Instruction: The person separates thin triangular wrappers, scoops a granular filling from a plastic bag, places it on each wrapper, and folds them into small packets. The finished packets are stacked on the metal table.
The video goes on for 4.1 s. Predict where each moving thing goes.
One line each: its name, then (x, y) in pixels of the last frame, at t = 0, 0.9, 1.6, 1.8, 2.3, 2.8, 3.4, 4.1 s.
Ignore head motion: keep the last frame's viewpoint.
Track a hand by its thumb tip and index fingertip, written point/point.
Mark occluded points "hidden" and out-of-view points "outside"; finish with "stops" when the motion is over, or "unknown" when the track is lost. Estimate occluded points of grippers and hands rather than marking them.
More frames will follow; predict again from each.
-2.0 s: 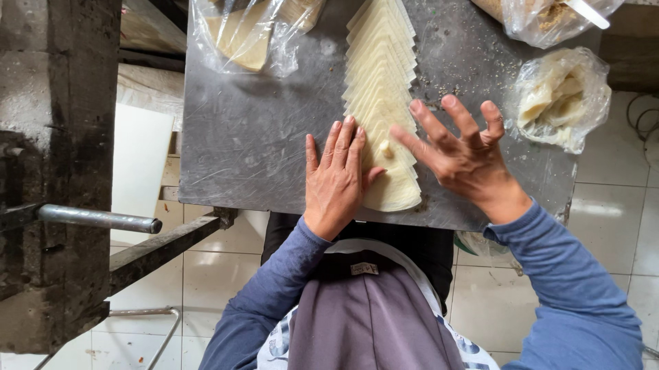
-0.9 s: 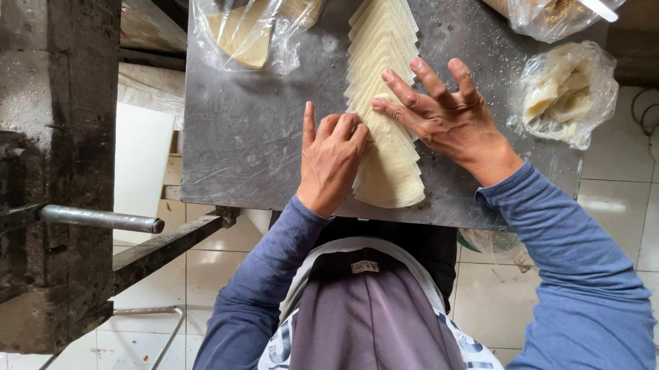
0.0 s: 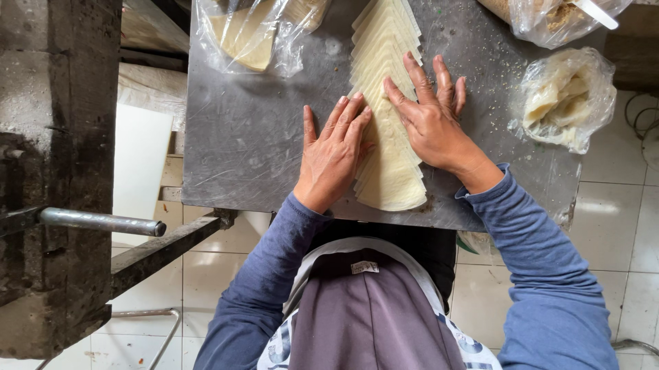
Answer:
left hand: (369, 142)/(367, 108) (370, 147)/(365, 101) (372, 81)/(364, 64) (370, 83)/(362, 68) (370, 84)/(357, 65) (371, 84)/(357, 64) (371, 80)/(359, 59) (371, 80)/(356, 58)
right hand: (401, 113)/(382, 87) (429, 87)/(380, 91) (426, 53)/(385, 53) (424, 40)/(384, 40) (423, 32)/(394, 22) (428, 53)/(391, 25) (424, 17)/(386, 19) outside

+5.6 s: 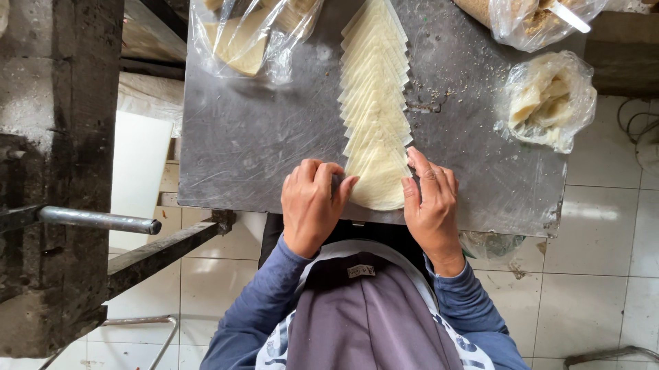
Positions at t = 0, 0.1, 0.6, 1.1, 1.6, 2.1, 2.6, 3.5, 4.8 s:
white plastic spoon: (568, 16) (568, 16) (568, 16) (568, 16) (552, 4) (556, 3) (572, 5) (397, 184) (424, 164)
left hand: (353, 180)/(337, 174) (355, 176)/(341, 174) (344, 168)/(333, 165) (341, 183)/(330, 175) (345, 195)/(333, 188) (345, 192)/(338, 188) (344, 189)/(337, 183) stops
right hand: (407, 177)/(413, 150) (406, 177)/(413, 149) (400, 171)/(402, 152) (462, 140)/(466, 124) (568, 26)/(568, 17) (571, 20)/(566, 15) (586, 13)/(584, 8) (412, 193)/(409, 186) (447, 182)/(441, 174)

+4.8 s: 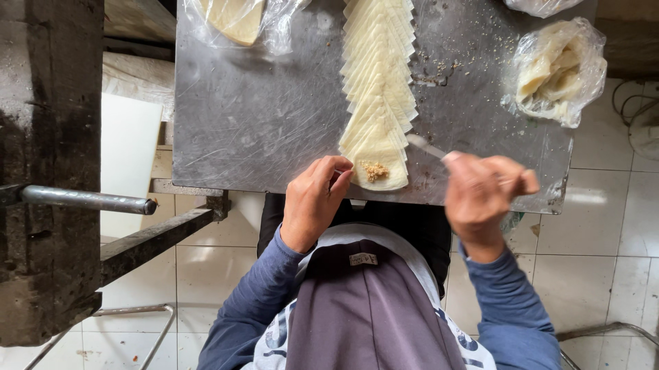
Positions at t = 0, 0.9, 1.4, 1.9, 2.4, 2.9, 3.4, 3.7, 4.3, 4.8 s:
thin triangular pastry wrapper: (378, 168) (380, 167) (379, 170) (376, 163) (374, 163) (374, 164) (378, 163) (373, 158) stops
left hand: (350, 173)/(346, 163) (354, 172)/(351, 162) (358, 176)/(359, 164) (365, 179)/(365, 164) (364, 193)/(369, 172) (361, 184)/(369, 168) (363, 179)/(368, 167) (368, 166)/(364, 155) (368, 173)/(365, 162) (364, 164)/(365, 155)
right hand: (455, 165)/(449, 156) (414, 187)/(408, 175) (403, 182)/(396, 171) (382, 180)/(384, 170) (383, 196)/(381, 175) (381, 190)/(379, 170) (392, 173)/(388, 162) (386, 163)/(384, 154) (382, 164)/(380, 156) (377, 163)/(378, 154)

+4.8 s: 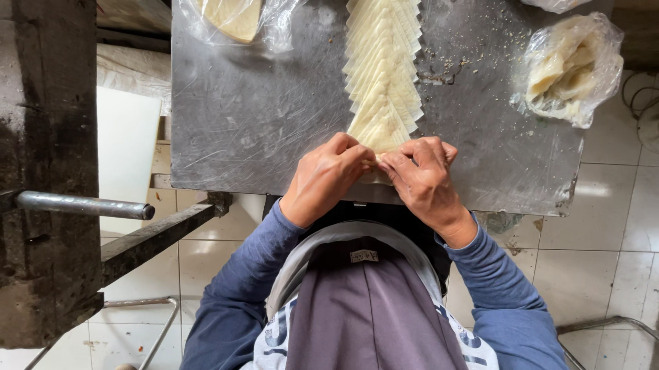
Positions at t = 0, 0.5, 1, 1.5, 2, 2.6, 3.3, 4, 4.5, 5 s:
thin triangular pastry wrapper: (378, 155) (377, 154) (377, 150) (376, 138) (379, 124) (393, 104) hidden hidden hidden hidden
thin triangular pastry wrapper: hidden hidden hidden (374, 160) (374, 160) (374, 160) (402, 160) (398, 168) (388, 171) (386, 167)
left hand: (368, 166)/(369, 158) (368, 165)/(363, 156) (367, 155)/(365, 147) (365, 164)/(356, 122) (368, 165)/(354, 121) (369, 165)/(358, 127) (357, 171)/(342, 160) (354, 174)/(342, 173) (350, 170)/(341, 164) (349, 170)/(340, 163)
right hand: (381, 165)/(382, 156) (383, 163)/(383, 153) (381, 157)/(383, 147) (377, 159)/(391, 123) (393, 146)/(387, 125) (407, 109)/(410, 105) (558, 215)/(567, 217) outside (584, 2)/outside outside

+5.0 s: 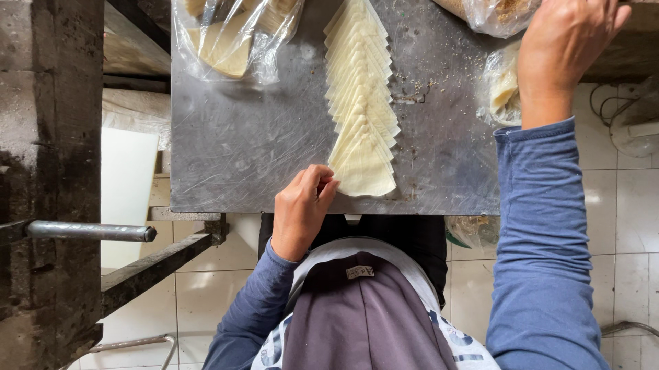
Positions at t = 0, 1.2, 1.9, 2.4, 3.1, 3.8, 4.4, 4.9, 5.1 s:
left hand: (336, 181)/(327, 175) (335, 180)/(327, 173) (334, 180)/(327, 174) (336, 184)/(330, 174) (351, 183)/(352, 177) (351, 183)/(349, 171) (350, 189)/(355, 174) (352, 193)/(358, 177) (356, 190)/(356, 175)
right hand: outside/(559, 2) (403, 164)/(401, 161) (429, 167)/(421, 160) unknown

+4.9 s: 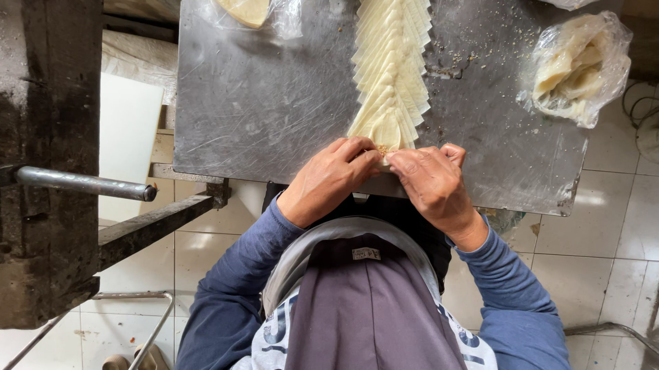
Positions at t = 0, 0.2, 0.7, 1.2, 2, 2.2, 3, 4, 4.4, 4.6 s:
thin triangular pastry wrapper: (384, 151) (386, 150) (387, 145) (385, 144) (382, 139) (381, 135) (384, 130) (392, 107) (396, 84) (401, 76)
left hand: (370, 174)/(379, 157) (375, 171)/(377, 155) (376, 148)/(373, 139) (375, 161)/(374, 152) (374, 144)/(370, 138) (371, 141)/(368, 133) (372, 133)/(369, 130) (358, 138)/(358, 116) (364, 144)/(362, 119) (364, 144)/(361, 123)
right hand: (395, 169)/(391, 155) (395, 158)/(395, 148) (393, 151)/(394, 139) (388, 157)/(389, 149) (386, 151)/(388, 140) (387, 140)/(389, 133) (393, 143)/(390, 128) (392, 136)/(391, 106) (406, 98)/(403, 73) (417, 83)/(418, 55)

